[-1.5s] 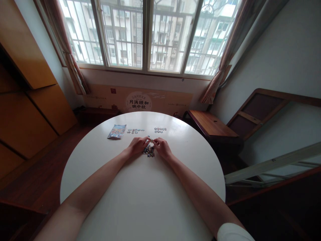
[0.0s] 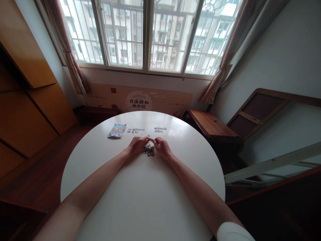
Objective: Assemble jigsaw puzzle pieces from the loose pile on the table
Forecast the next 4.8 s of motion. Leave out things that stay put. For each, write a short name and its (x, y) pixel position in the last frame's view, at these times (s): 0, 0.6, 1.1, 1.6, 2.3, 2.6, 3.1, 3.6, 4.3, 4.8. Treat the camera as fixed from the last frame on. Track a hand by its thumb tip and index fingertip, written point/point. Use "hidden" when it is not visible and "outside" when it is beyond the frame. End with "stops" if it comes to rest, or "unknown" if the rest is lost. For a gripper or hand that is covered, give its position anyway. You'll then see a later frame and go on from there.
small brownish jigsaw piece: (151, 140) (152, 141) (152, 141) (158, 137) (164, 138) (164, 137) (164, 136) (165, 132) stops
right hand: (154, 141)/(154, 144) (154, 141)/(153, 142) (154, 142)/(153, 142) (161, 138)/(160, 140) (168, 138)/(166, 138) (165, 138)/(163, 138) (164, 138)/(162, 139) (163, 136)/(164, 133) stops

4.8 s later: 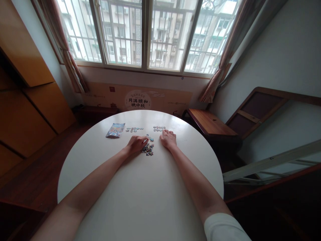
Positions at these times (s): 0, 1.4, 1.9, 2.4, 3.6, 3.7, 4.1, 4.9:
right hand: (161, 135)/(162, 132) (153, 140)/(154, 138) (153, 141)/(154, 141) stops

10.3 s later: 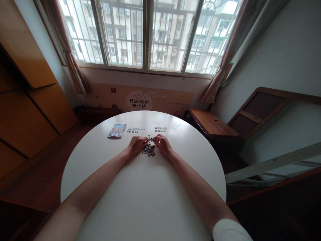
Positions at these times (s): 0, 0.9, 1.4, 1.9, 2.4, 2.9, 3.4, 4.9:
small bluish jigsaw piece: (151, 139) (151, 140) (151, 138) (152, 139) (163, 137) (162, 137) (162, 137) (167, 131)
right hand: (154, 141)/(152, 141) (154, 141)/(152, 143) (154, 140)/(152, 141) (154, 140)/(153, 141) (166, 137)/(166, 139) (163, 138)/(162, 139) (161, 138)/(161, 140) (166, 136)/(168, 131)

